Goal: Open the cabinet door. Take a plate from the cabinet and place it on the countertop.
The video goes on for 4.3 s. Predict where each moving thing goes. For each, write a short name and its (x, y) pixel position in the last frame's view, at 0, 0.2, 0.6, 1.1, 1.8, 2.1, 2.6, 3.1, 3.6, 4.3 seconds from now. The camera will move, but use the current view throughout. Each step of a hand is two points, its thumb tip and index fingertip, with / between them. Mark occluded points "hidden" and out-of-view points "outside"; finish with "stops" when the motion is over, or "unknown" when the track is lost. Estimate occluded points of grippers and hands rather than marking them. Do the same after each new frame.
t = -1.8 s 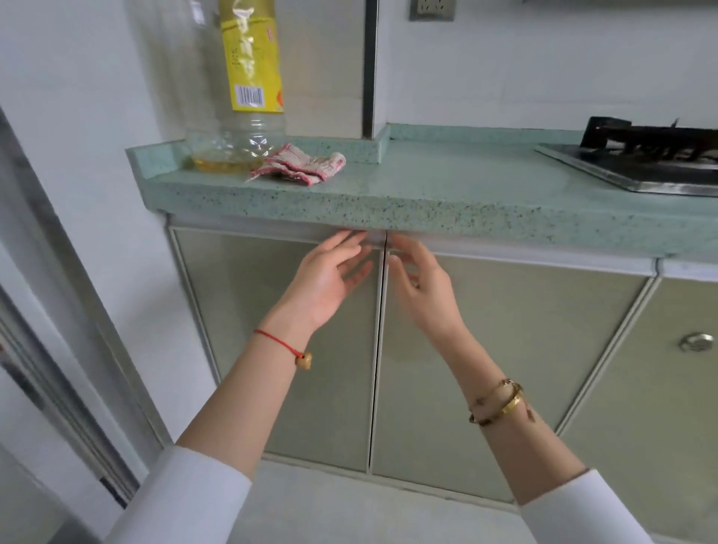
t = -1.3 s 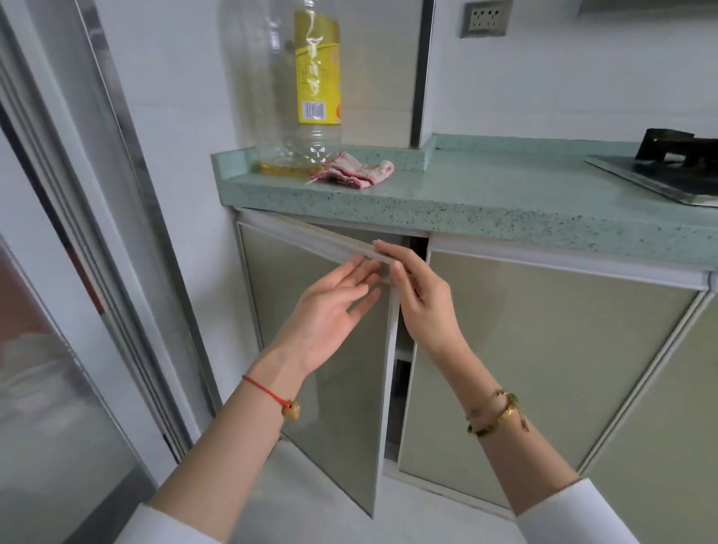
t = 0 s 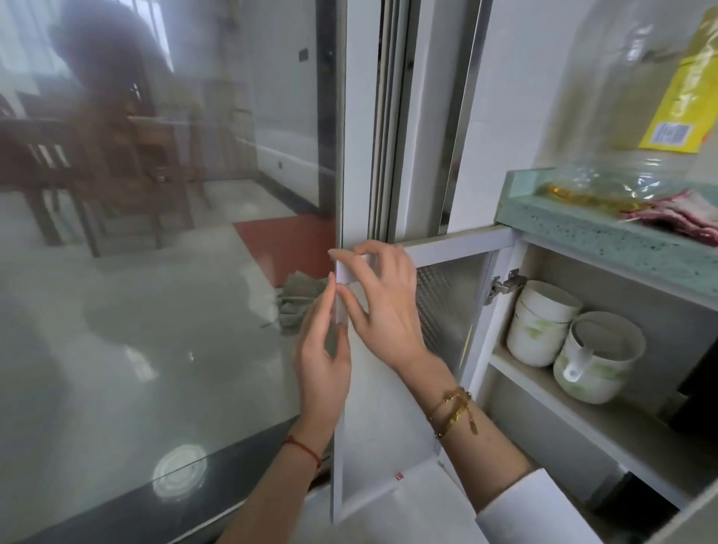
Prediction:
olive cabinet door with silver frame: (406, 376) (406, 372) (430, 370) stops
left hand: (348, 326)/(327, 280) (343, 324)/(325, 277) (339, 326)/(323, 284) (682, 428)/(670, 377) outside outside unknown
right hand: (343, 277)/(338, 252) (339, 274)/(336, 249) (355, 283)/(357, 242) outside outside outside unknown

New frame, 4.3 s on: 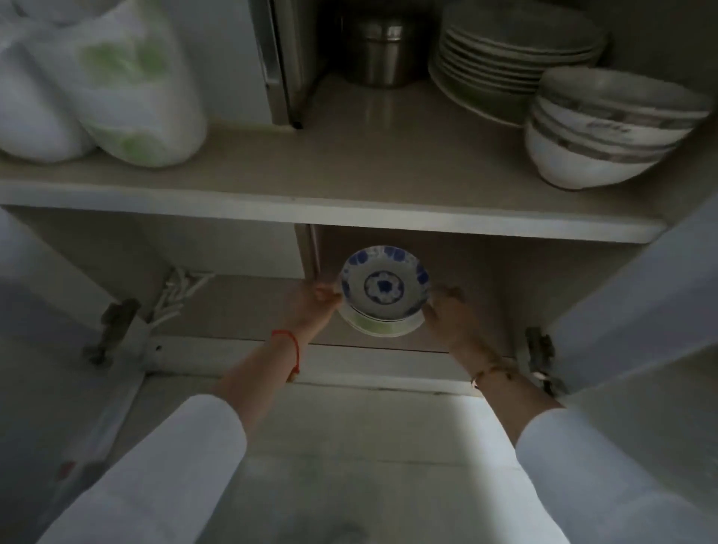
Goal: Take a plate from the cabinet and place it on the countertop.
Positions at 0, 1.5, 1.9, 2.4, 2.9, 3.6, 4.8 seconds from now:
blue and white floral plate: (385, 284) (387, 345) hidden hidden hidden hidden hidden
left hand: (342, 297)/(339, 298) (318, 369)/(298, 329) unknown
right hand: (426, 300)/(429, 298) (460, 371)/(468, 334) unknown

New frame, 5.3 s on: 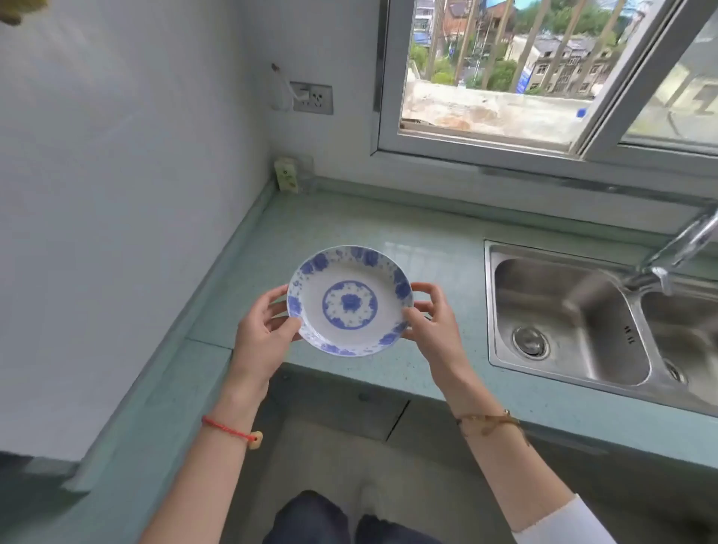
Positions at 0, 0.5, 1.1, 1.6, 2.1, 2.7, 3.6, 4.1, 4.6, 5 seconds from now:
blue and white floral plate: (350, 301) (339, 219) (333, 222) (332, 221) (332, 221) (332, 221) hidden hidden hidden hidden
left hand: (299, 318)/(293, 287) (307, 227)/(304, 211) (309, 227)/(306, 215) (308, 224)/(303, 214) (279, 204)/(280, 201) (252, 326)/(242, 316) unknown
right hand: (404, 307)/(406, 287) (372, 227)/(372, 215) (356, 232)/(362, 219) (355, 227)/(367, 218) (345, 204)/(346, 202) (351, 277)/(340, 272) unknown

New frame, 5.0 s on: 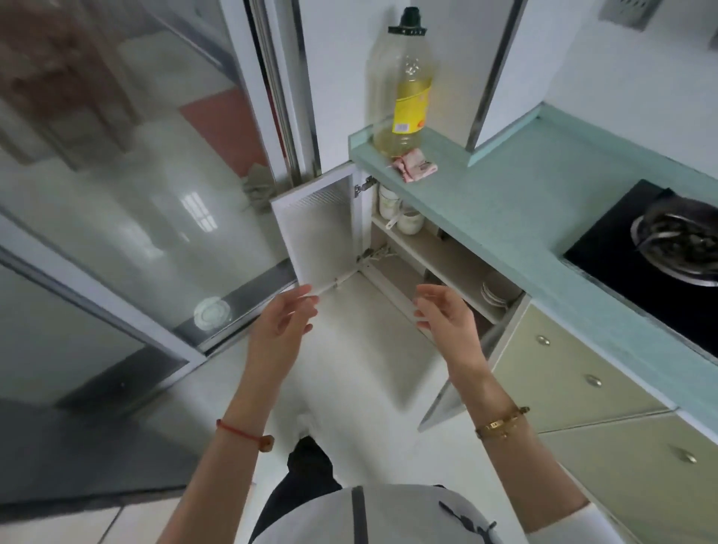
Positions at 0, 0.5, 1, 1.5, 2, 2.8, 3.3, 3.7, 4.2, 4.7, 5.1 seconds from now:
blue and white floral plate: hidden (441, 294) (441, 294) (441, 294) (445, 298) (432, 301) (422, 290) (434, 263) (484, 236) (565, 414) outside
left hand: (314, 302)/(316, 289) (353, 213)/(358, 212) (394, 229)/(396, 227) (416, 277)/(418, 276) (431, 289)/(434, 287) (421, 297)/(423, 290) (403, 286)/(411, 275) (409, 256)/(421, 243) (457, 223)/(482, 210) (546, 360)/(600, 362) outside
right hand: (422, 302)/(417, 290) (423, 261)/(426, 258) (437, 268)/(438, 266) (440, 307)/(442, 305) (456, 313)/(460, 314) (442, 318)/(448, 315) (437, 311)/(445, 309) (446, 298)/(458, 293) (493, 293)/(518, 282) (533, 514)/(587, 533) outside

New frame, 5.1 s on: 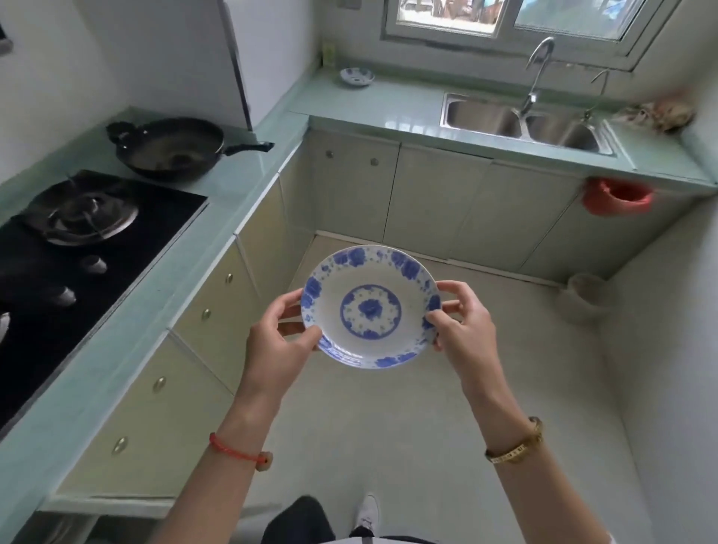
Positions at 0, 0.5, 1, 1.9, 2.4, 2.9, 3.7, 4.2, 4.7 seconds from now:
blue and white floral plate: (370, 307) (388, 181) (391, 103) (403, 53) (404, 67) (402, 83) (402, 83) (402, 83) hidden
left hand: (318, 331)/(313, 291) (352, 193)/(350, 168) (362, 113)/(364, 95) (385, 59)/(382, 51) (389, 69)/(387, 65) (388, 85)/(385, 81) (374, 51)/(372, 48) (364, 51)/(355, 48) (411, 114)/(400, 113)
right hand: (432, 314)/(427, 287) (429, 190)/(425, 174) (421, 112)/(421, 99) (422, 56)/(423, 51) (418, 70)/(420, 67) (413, 87)/(417, 84) (404, 51)/(402, 53) (386, 46)/(380, 49) (381, 95)/(376, 97)

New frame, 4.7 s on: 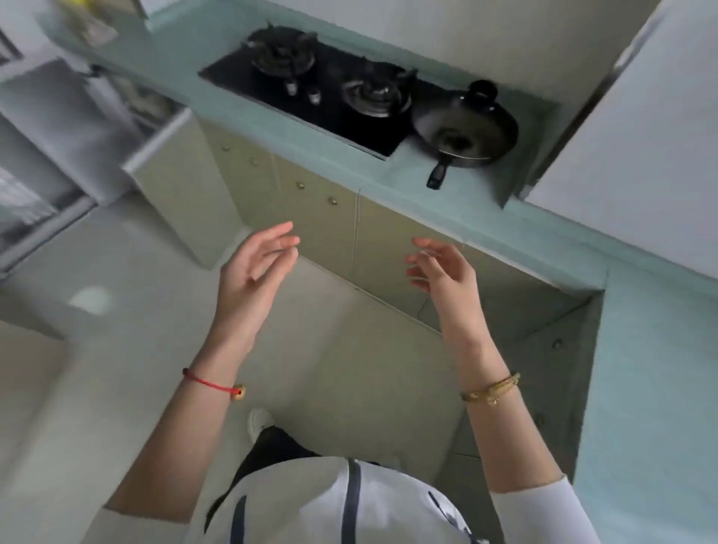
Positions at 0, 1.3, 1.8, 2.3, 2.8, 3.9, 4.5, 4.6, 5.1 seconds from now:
white plate with green leaf pattern: hidden hidden hidden (164, 128) (164, 128) (237, 183) (234, 182) (231, 182) (191, 175)
left hand: (293, 253)/(292, 229) outside outside outside/(2, 18) (111, 98)/(117, 99) (218, 179)/(220, 179) (214, 178)/(217, 173) (211, 176)/(214, 172) (170, 164)/(173, 161)
right hand: (419, 257)/(413, 246) outside (1, 52)/(2, 49) (66, 57)/(70, 56) (156, 129)/(156, 134) (242, 189)/(246, 191) (238, 187)/(245, 188) (235, 187)/(242, 188) (195, 181)/(201, 183)

